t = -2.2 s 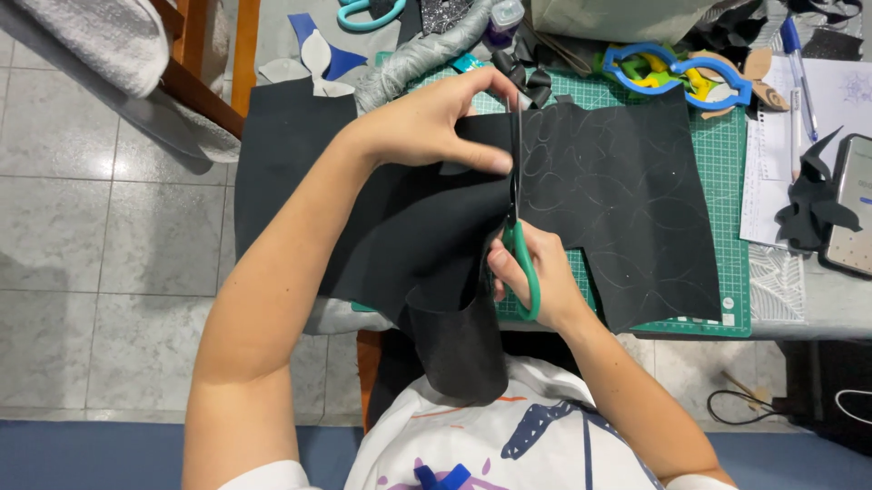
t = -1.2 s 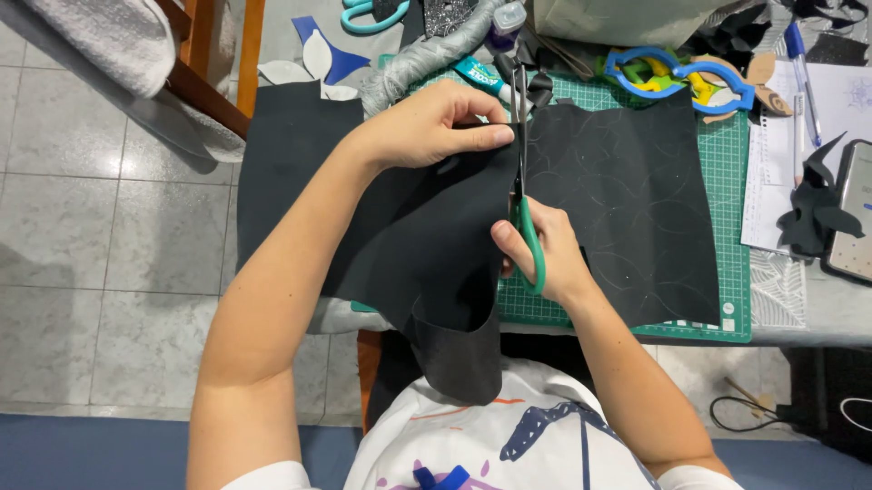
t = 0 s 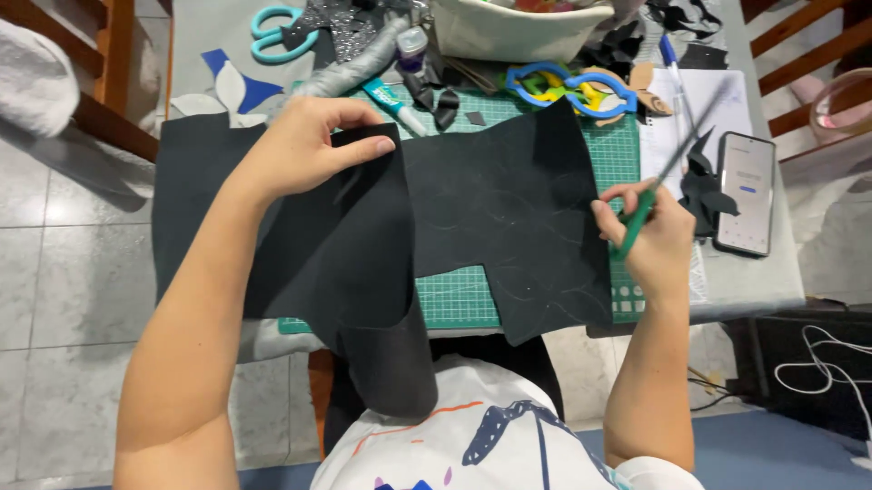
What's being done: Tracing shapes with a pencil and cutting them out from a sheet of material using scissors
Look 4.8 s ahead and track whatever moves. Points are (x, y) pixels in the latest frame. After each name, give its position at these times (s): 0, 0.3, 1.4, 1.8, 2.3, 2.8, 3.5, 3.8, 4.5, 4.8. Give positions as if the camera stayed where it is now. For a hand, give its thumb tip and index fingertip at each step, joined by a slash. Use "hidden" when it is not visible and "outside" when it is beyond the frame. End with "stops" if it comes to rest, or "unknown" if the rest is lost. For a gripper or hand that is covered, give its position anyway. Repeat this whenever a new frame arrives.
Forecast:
green-handled scissors: (654, 186) (862, 197) (735, 77) (677, 258) (537, 279) (499, 284) (659, 259) (611, 249) (621, 260) (587, 292)
black sheet with traced shapes: (507, 211) (587, 168) (524, 199) (521, 195) (321, 153) (303, 178) (400, 190) (442, 210) (451, 210) (457, 199)
large plain black sheet: (300, 238) (324, 243) (324, 243) (324, 243) (324, 243) (336, 319) (331, 254) stops
left hand: (389, 146)/(389, 138) (462, 155)/(464, 84) (513, 240)/(518, 227) (505, 238)/(500, 215) (300, 172)/(315, 158) (339, 207)/(332, 187) (421, 227)/(424, 212) (477, 237)/(454, 222) (552, 257)/(515, 220) (566, 238)/(527, 207)
right hand: (598, 205)/(629, 218) (728, 202)/(786, 224) (654, 95)/(688, 87) (629, 269)/(634, 278) (508, 321)/(516, 316) (497, 331)/(507, 319) (604, 295)/(605, 273) (565, 279)/(566, 263) (577, 287)/(573, 284) (580, 351)/(556, 316)

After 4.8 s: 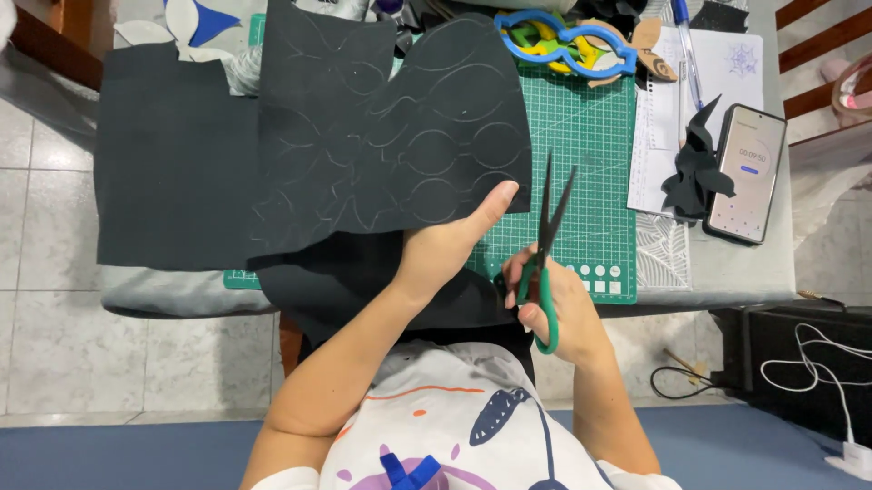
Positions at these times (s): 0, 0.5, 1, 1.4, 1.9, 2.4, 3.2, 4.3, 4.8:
green-handled scissors: (541, 256) (530, 251) (528, 253) (530, 248) (530, 255) (568, 282) (543, 279) (532, 286) (525, 279)
black sheet with traced shapes: (388, 136) (400, 128) (401, 124) (404, 127) (405, 129) (560, 114) (554, 159) (536, 169) (520, 172)
left hand: (515, 192)/(480, 157) (518, 187)/(494, 160) (521, 185)/(493, 161) (539, 199)/(515, 230) (543, 200)/(516, 268) (561, 245)/(573, 152) (538, 218)/(530, 196) (520, 243)/(511, 203) (505, 225)/(499, 181)
right hand: (522, 315)/(510, 281) (504, 308)/(502, 284) (494, 299)/(504, 294) (503, 309)/(502, 284) (491, 299)/(503, 297) (532, 344)/(529, 308) (514, 325)/(517, 330) (502, 326)/(516, 332) (489, 326)/(502, 324)

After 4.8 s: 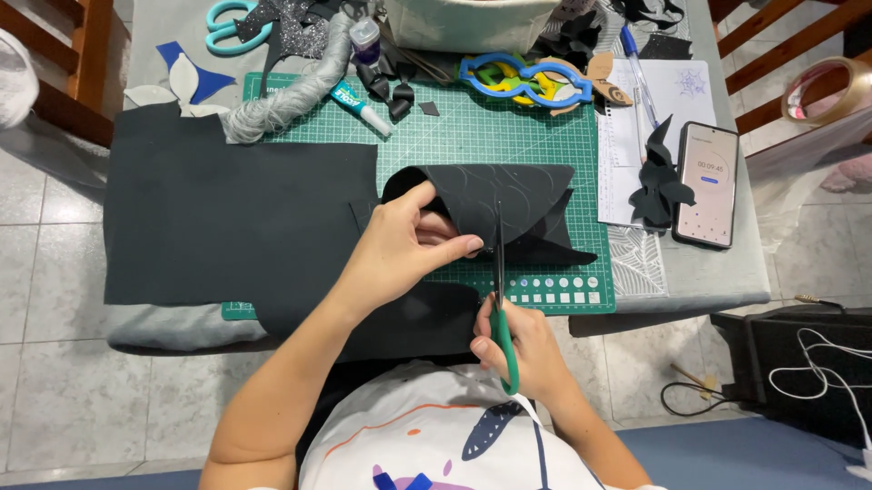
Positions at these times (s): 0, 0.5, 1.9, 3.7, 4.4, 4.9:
green-handled scissors: (499, 295) (501, 297) (505, 299) (495, 299) (508, 311) (526, 323)
black sheet with traced shapes: (484, 197) (482, 199) (494, 212) (485, 217) (488, 225) (497, 228)
left hand: (473, 246)/(467, 207) (471, 245)/(461, 204) (483, 263)/(457, 240) unknown
right hand: (467, 341)/(482, 339) (471, 347)/(483, 346) (482, 356)/(495, 337) (470, 355)/(491, 342) (500, 376)/(509, 362) (521, 381)/(516, 372)

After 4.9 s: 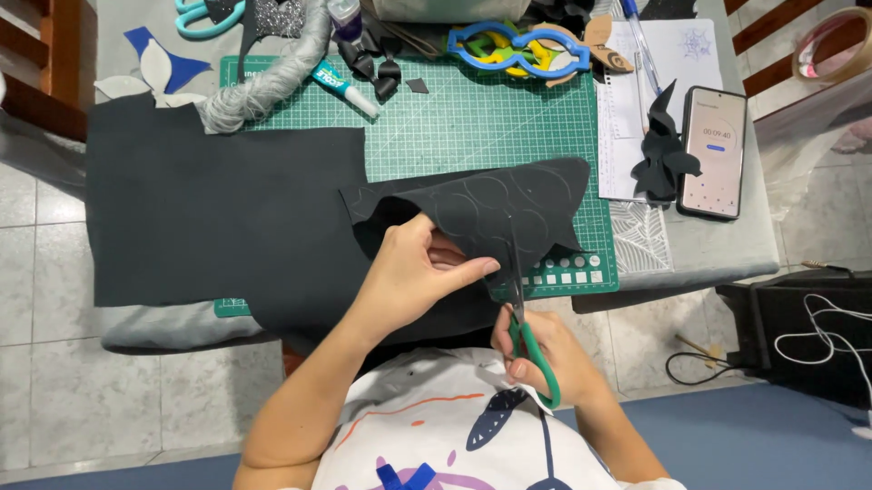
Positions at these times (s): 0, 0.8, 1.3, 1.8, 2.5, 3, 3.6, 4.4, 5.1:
black sheet with traced shapes: (484, 207) (488, 208) (483, 207) (488, 209) (492, 212) (497, 215) (498, 214) (498, 214) (505, 209)
left hand: (492, 270)/(472, 243) (501, 273)/(466, 278) (495, 269)/(459, 249) (491, 272)/(455, 253) (489, 280)/(451, 256) (486, 282)/(456, 256) (486, 285)/(459, 238) (483, 284)/(452, 230) (482, 279)/(472, 196)
right hand: (513, 366)/(510, 355) (520, 359)/(495, 344) (510, 355)/(498, 347) (512, 355)/(500, 347) (518, 363)/(505, 352) (517, 368)/(511, 360) (514, 368)/(499, 351) (516, 368)/(517, 358) (521, 356)/(521, 349)

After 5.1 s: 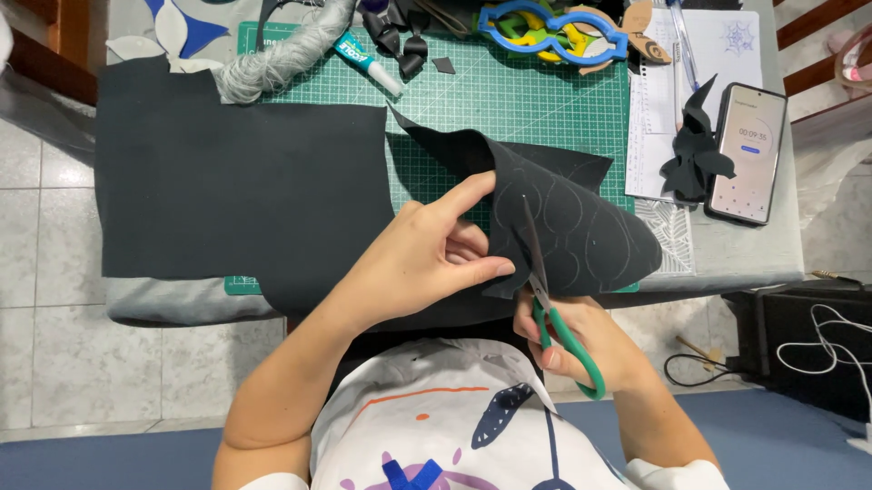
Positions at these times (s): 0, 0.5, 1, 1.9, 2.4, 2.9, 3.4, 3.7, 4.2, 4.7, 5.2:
green-handled scissors: (541, 293) (547, 300) (548, 296) (575, 304) (568, 290) (568, 292) (572, 292) (571, 293) (559, 294) (537, 308) (534, 312)
black sheet with traced shapes: (538, 197) (541, 202) (545, 199) (555, 195) (552, 186) (551, 184) (551, 183) (549, 182) (544, 189) stops
left hand: (508, 269)/(503, 182) (506, 275)/(509, 189) (510, 276)/(513, 203) (524, 276)/(529, 182) (522, 277)/(525, 197) (521, 281)/(526, 194) (521, 282)/(527, 198) (518, 284)/(525, 196) (510, 261)/(500, 193) (509, 277)/(493, 207) (510, 285)/(495, 209)
right hand: (546, 352)/(541, 343) (551, 363)/(561, 348) (565, 371)/(553, 345) (582, 364)/(597, 363) (587, 356)/(592, 333) (582, 356)/(597, 333) (582, 356)/(605, 331) (579, 355)/(603, 331) (574, 353)/(582, 343) (542, 366)/(534, 362) (532, 371)/(529, 362)

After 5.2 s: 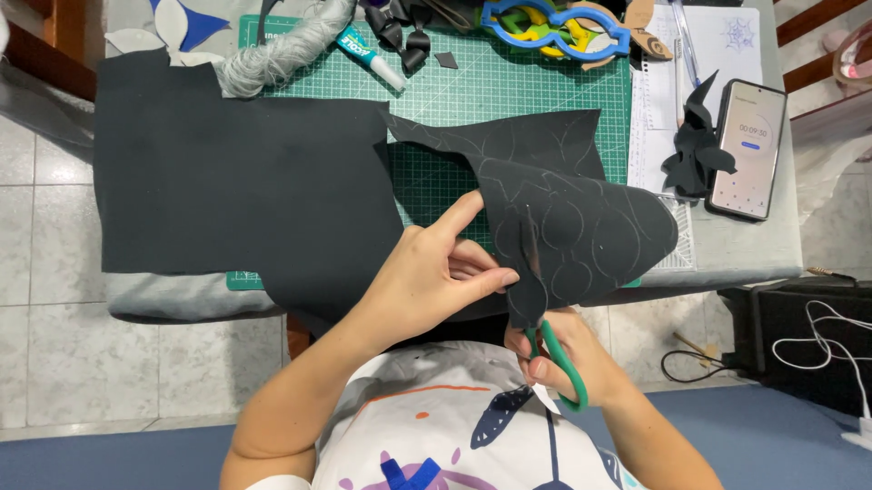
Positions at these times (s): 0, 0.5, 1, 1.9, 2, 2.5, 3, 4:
green-handled scissors: (535, 308) (536, 311) (537, 309) (545, 297) (544, 297) (547, 296) (554, 299) (551, 307)
left hand: (512, 280)/(498, 205) (516, 284)/(498, 212) (516, 287)/(498, 214) (533, 256)/(474, 243) (533, 256)/(466, 246) (533, 258)/(486, 238) (535, 264)/(487, 243) (526, 272)/(497, 235)
right hand: (534, 366)/(530, 358) (530, 365)/(532, 360) (527, 357)/(529, 356) (541, 352)/(516, 344) (539, 352)/(513, 341) (544, 349)/(516, 338) (550, 351)/(525, 342) (544, 358)/(508, 323)

